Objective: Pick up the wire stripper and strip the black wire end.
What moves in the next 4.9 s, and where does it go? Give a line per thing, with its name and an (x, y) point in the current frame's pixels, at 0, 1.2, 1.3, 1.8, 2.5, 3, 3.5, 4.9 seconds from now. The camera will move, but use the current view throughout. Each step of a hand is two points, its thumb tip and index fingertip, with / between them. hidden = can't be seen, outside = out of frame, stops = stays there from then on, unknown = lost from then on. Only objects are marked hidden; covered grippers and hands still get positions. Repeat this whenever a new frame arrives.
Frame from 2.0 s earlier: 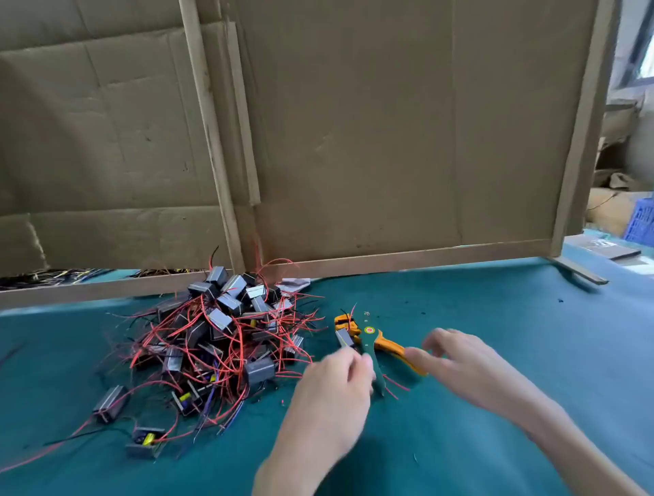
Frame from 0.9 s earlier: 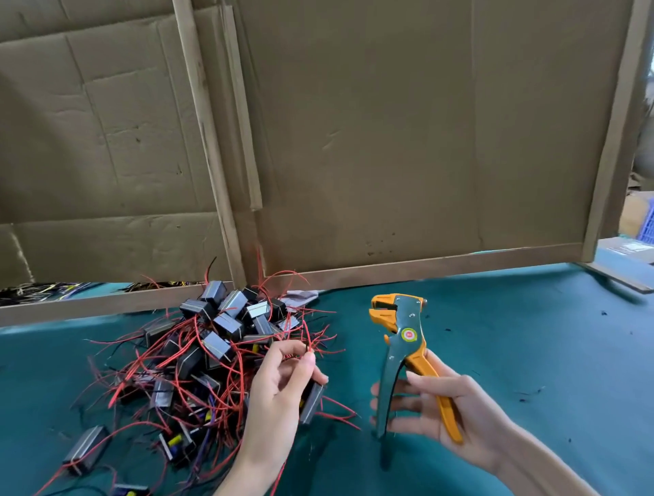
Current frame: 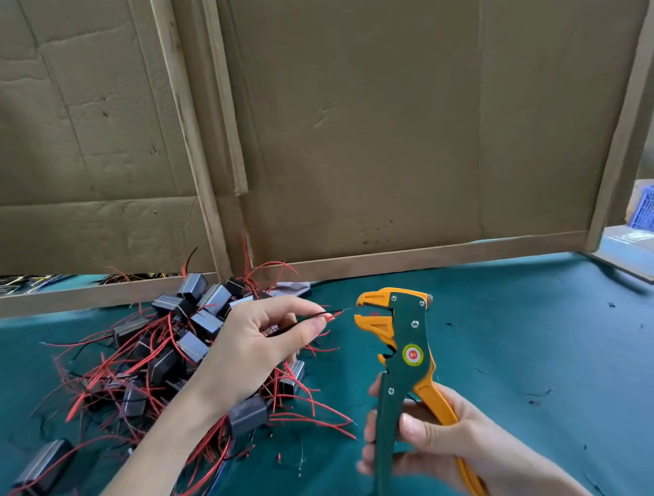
green and orange wire stripper: (411, 364) (413, 386) (413, 388) (427, 380) (422, 378) (415, 382) (423, 394) (434, 390)
small black module with red and black wires: hidden hidden hidden (296, 372) (315, 370) (291, 370) (301, 378) (514, 292)
left hand: (329, 322)/(330, 320) (335, 335)/(339, 332) (338, 335)/(339, 332) (333, 319)/(324, 335) (338, 334)/(339, 321) (329, 326)/(338, 318) (340, 327)/(349, 326) (463, 258)/(466, 258)
right hand: (388, 421)/(358, 399) (400, 424)/(367, 406) (400, 426)/(366, 410) (378, 423)/(414, 458) (383, 430)/(365, 411) (417, 382)/(354, 384) (394, 434)/(369, 403) (392, 449)/(373, 425)

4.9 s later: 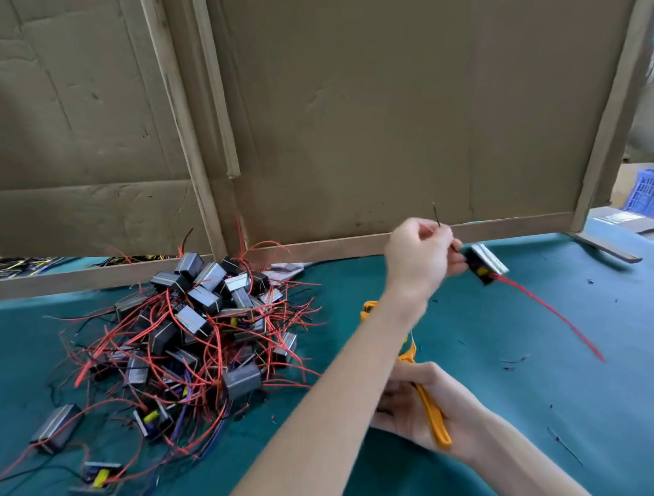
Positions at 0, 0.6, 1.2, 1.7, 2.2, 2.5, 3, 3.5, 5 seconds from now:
green and orange wire stripper: (405, 348) (408, 338) (407, 338) (430, 319) (434, 316) (428, 318) (420, 324) (419, 330) (416, 340)
small black module with red and black wires: (484, 263) (445, 313) stops
small black module with red and black wires: (211, 277) hidden hidden (297, 251) (347, 326) (332, 317) (306, 315) (316, 326) (316, 332)
left hand: (443, 234)/(446, 234) (265, 268)/(281, 265) (221, 288)/(207, 269) (307, 268)/(306, 250) (354, 333)/(353, 302) (336, 277)/(344, 294) (332, 265)/(342, 272) (351, 277)/(357, 281) (355, 288)/(352, 297)
right hand: (371, 404)/(356, 385) (375, 369)/(361, 364) (375, 367)/(364, 364) (397, 349)/(382, 340) (404, 349)/(391, 341) (391, 361)/(385, 347) (386, 373)/(373, 360) (383, 378)/(370, 364) (375, 391)/(381, 383)

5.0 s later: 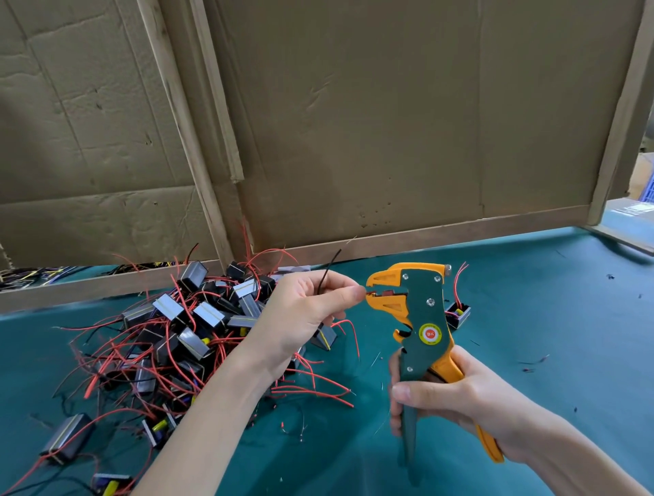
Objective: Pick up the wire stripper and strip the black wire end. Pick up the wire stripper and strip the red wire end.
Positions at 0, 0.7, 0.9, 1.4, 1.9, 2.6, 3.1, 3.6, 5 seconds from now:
green and orange wire stripper: (429, 343) (430, 333) (428, 338) (429, 347) (403, 355) (437, 349) (467, 313) (423, 333) (447, 313)
small black module with red and black wires: (324, 336) hidden hidden hidden (320, 295) (476, 314) (495, 295) stops
small black module with red and black wires: hidden hidden hidden hidden hidden hidden hidden (256, 276) (307, 311)
left hand: (363, 290)/(360, 299) (349, 279)/(366, 286) (360, 294)/(368, 292) (353, 297)/(366, 301) (333, 243)/(346, 250) (460, 289)/(473, 259) (226, 276)/(234, 267) (253, 266)/(252, 274) (318, 285)/(325, 283)
right hand: (388, 398)/(393, 389) (390, 385)/(381, 372) (386, 393)/(378, 380) (385, 399)/(398, 397) (367, 419)/(355, 406) (413, 350)/(395, 346) (440, 323)/(410, 322) (406, 377)/(373, 363) (423, 357)/(390, 337)

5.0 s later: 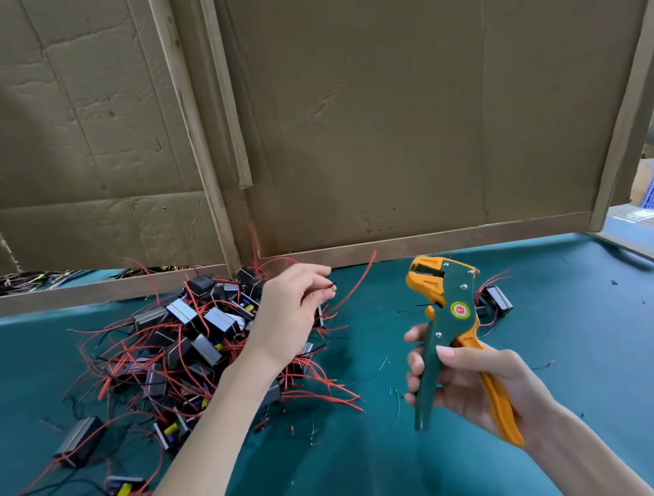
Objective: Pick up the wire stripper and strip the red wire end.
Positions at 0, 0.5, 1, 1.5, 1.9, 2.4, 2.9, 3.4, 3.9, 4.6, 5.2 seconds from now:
green and orange wire stripper: (458, 319) (467, 317) (483, 311) (445, 342) (436, 350) (438, 350) (441, 353) (434, 359) (434, 358) (426, 361) (427, 357)
small black module with red and black wires: (317, 316) (370, 339) (337, 329) (330, 318) (344, 325) (349, 331) (344, 333) (338, 332) (340, 331) (326, 341) (489, 321)
left hand: (327, 290)/(334, 288) (385, 300)/(399, 305) (352, 284)/(365, 289) (357, 291)/(360, 294) (360, 289)/(358, 301) (372, 293)/(372, 304) (371, 296)/(372, 307) (363, 299)/(361, 308) (370, 297)/(370, 310) (361, 310)/(363, 319) (488, 287)/(464, 267)
right hand: (435, 362)/(400, 342) (435, 336)/(418, 327) (451, 351)/(424, 326) (413, 394)/(392, 374) (408, 401)/(386, 381) (407, 402)/(388, 383) (404, 401)/(402, 396) (390, 410)/(384, 400) (393, 408)/(387, 398) (379, 409)/(390, 411) (408, 384)/(386, 374)

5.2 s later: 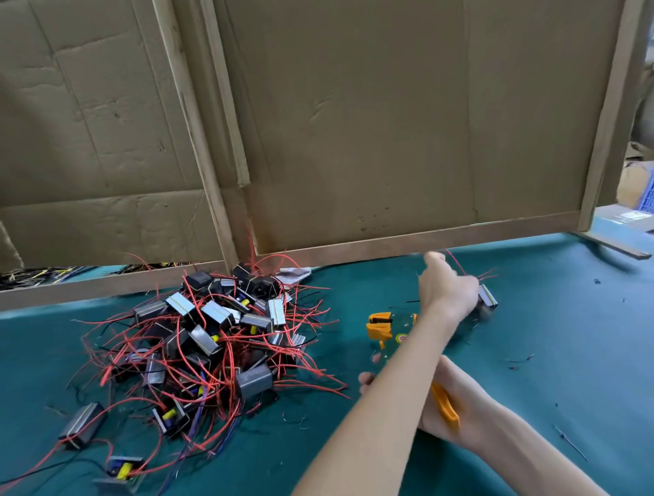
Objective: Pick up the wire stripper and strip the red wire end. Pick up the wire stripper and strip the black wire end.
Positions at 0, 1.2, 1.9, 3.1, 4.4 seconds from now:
green and orange wire stripper: (409, 348) (401, 337) (393, 344) (401, 360) (402, 361)
small black module with red and black wires: (469, 315) (454, 319) stops
small black module with red and black wires: hidden (301, 305) (288, 342) (293, 354) (301, 351)
left hand: (470, 284)/(449, 265) (313, 275)/(329, 267) (327, 294)/(329, 299) (339, 313)/(339, 319) (338, 303)/(350, 323)
right hand: (389, 371)/(371, 364) (375, 382)/(359, 350) (368, 387)/(350, 353) (350, 413)/(377, 406) (358, 405)/(377, 399)

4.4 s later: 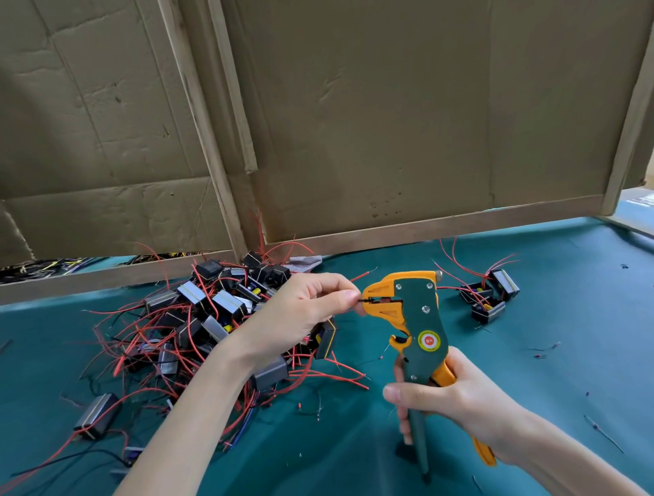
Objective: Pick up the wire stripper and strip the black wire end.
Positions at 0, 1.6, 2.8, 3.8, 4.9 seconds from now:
green and orange wire stripper: (428, 350) (437, 330) (433, 325) (421, 341) (437, 341)
small black module with red and black wires: (323, 340) (497, 262) stops
small black module with red and black wires: hidden hidden (316, 278) (316, 325) (320, 330)
left hand: (358, 289)/(371, 310) (388, 238)/(404, 233) (335, 250)/(332, 255) (359, 291)/(360, 294) (363, 290)/(355, 294)
right hand: (381, 396)/(401, 390) (395, 340)/(371, 334) (398, 362)/(379, 345) (385, 387)/(373, 369) (382, 388)/(406, 391)

